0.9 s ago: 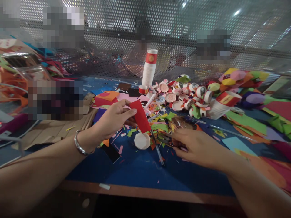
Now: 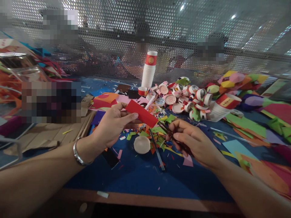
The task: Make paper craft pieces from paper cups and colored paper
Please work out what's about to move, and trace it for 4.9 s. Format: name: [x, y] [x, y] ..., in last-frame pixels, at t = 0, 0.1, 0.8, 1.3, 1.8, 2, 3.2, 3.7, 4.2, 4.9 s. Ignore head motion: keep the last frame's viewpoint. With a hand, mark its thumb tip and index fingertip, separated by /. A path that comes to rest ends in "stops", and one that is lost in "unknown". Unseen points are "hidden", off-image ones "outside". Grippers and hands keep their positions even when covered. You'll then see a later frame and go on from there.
red paper strip: [142, 114] [142, 114] [149, 121] [150, 122] [150, 122] [151, 123] [154, 124] [156, 122] [155, 127] [156, 130]
small dark scissors: [173, 136] [166, 131] [168, 132] [168, 132] [168, 133] [169, 133] [173, 132] [176, 131] hidden hidden
left hand: [139, 113]/[134, 109] [139, 114]/[133, 110] [146, 121]/[141, 117] [147, 122]/[140, 118] [148, 122]/[147, 121] [149, 124]/[148, 123] [154, 125]/[154, 126] [159, 126]/[160, 129] [159, 131]/[159, 132] [159, 134]/[159, 136]
right hand: [171, 134]/[171, 132] [167, 133]/[168, 133] [164, 135]/[161, 130] [165, 136]/[163, 135] [166, 136]/[165, 137] [165, 136]/[165, 136] [168, 136]/[168, 137] [170, 134]/[170, 135] [165, 137]/[167, 138] [167, 140]/[167, 141]

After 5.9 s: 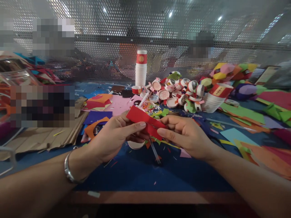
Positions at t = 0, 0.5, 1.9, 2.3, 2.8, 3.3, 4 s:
red paper strip: [146, 122] [151, 127] [155, 133] [155, 137] [155, 137] [145, 129] [138, 126]
red paper offcut: hidden hidden hidden hidden [158, 127] [160, 120] hidden
left hand: [149, 124]/[148, 125] [153, 130]/[154, 134] [156, 133]/[155, 137] [158, 138]/[158, 140] [157, 137]/[155, 142] [143, 122]/[142, 123] [147, 122]/[143, 123]
right hand: [156, 131]/[156, 131] [156, 132]/[155, 134] [155, 135]/[153, 131] [156, 138]/[153, 134] [155, 133]/[153, 134] [156, 131]/[156, 125] [159, 130]/[158, 118]

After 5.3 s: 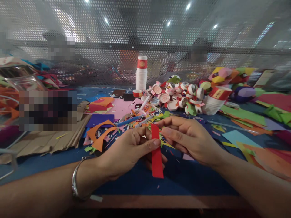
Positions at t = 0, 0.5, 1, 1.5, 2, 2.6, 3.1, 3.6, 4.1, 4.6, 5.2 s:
red paper strip: [156, 151] [158, 154] [149, 148] [141, 134] [145, 131] [141, 126] [135, 121] [134, 113] [135, 114] [137, 115] [138, 118]
small dark scissors: [162, 134] [163, 134] [163, 129] [162, 129] [160, 129] [160, 121] [155, 121] [154, 124] [157, 122] stops
left hand: [165, 138]/[158, 143] [165, 147]/[163, 148] [159, 143]/[156, 144] [151, 135]/[143, 137] [148, 135]/[139, 141] [150, 121]/[145, 131] [142, 113]/[143, 116] [137, 110]/[135, 112] [136, 111]/[135, 114] [138, 113]/[136, 116] [138, 114]/[139, 118]
right hand: [161, 129]/[157, 129] [161, 130]/[155, 130] [163, 129]/[157, 129] [164, 131]/[159, 130] [161, 133]/[159, 134] [162, 120]/[158, 122] [158, 119]/[152, 121] [154, 123]/[149, 124] [159, 121]/[153, 122] [158, 124]/[152, 123] [158, 123]/[152, 124]

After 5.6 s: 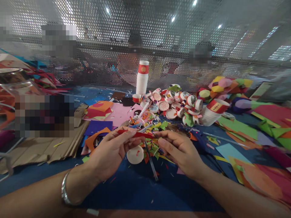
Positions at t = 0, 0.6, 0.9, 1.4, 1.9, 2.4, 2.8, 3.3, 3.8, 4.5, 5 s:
red paper strip: [137, 134] [134, 136] [135, 138] [135, 136] [138, 138] [141, 144] [149, 167] [150, 161] [144, 137] [139, 136] [141, 139]
small dark scissors: [156, 138] [157, 140] [157, 141] [158, 136] [157, 136] [158, 136] [157, 139] [163, 135] [162, 138] [156, 146] [154, 149]
left hand: [136, 129]/[135, 132] [141, 136]/[135, 125] [143, 139]/[137, 126] [143, 137]/[134, 125] [144, 140]/[134, 126] [145, 138]/[142, 137] [157, 162]/[153, 158] [157, 164]/[151, 148] [148, 140]/[141, 135] [143, 135]/[139, 133] [146, 140]/[143, 138]
right hand: [158, 139]/[153, 138] [158, 144]/[152, 138] [158, 144]/[152, 140] [162, 138]/[157, 136] [160, 139]/[155, 135] [162, 134]/[156, 132] [152, 145]/[152, 136] [156, 142]/[156, 133] [154, 144]/[154, 134] [152, 150]/[152, 148] [152, 154]/[151, 152]

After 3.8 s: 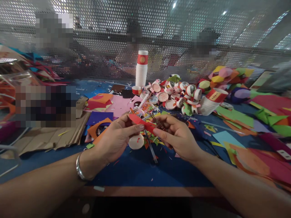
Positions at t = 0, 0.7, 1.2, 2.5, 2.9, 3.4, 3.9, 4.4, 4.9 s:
small dark scissors: [160, 124] [154, 131] [153, 135] [158, 126] [158, 127] [157, 127] [156, 128] [156, 127] [155, 125]
left hand: [147, 126]/[140, 121] [142, 122]/[138, 120] [145, 126]/[142, 125] [144, 125]/[138, 125] [144, 125]/[138, 125] [143, 125]/[137, 126] [144, 126]/[138, 115] [144, 126]/[137, 117] [146, 129]/[138, 115]
right hand: [153, 130]/[153, 120] [151, 135]/[151, 135] [151, 138]/[150, 138] [154, 131]/[153, 132] [154, 132]/[154, 133] [154, 131]/[155, 135] [154, 131]/[156, 137] [153, 131]/[155, 137] [156, 125]/[157, 132]

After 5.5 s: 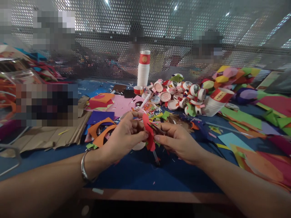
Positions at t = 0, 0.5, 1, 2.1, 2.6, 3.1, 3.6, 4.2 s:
red paper strip: [149, 131] [146, 127] [141, 126] [142, 125] [139, 122] [140, 126] stops
small dark scissors: [158, 129] [164, 124] [160, 131] [164, 125] [157, 131] [154, 135] stops
left hand: [154, 133]/[146, 119] [150, 128]/[140, 113] [149, 127]/[147, 124] [150, 129]/[148, 129] [145, 126]/[144, 124] [147, 129]/[146, 131] stops
right hand: [152, 136]/[153, 139] [158, 130]/[160, 132] [153, 138]/[153, 134] [155, 132]/[158, 133] [156, 132]/[157, 138] [153, 138]/[152, 143] [154, 138]/[154, 145] [154, 137]/[155, 145]

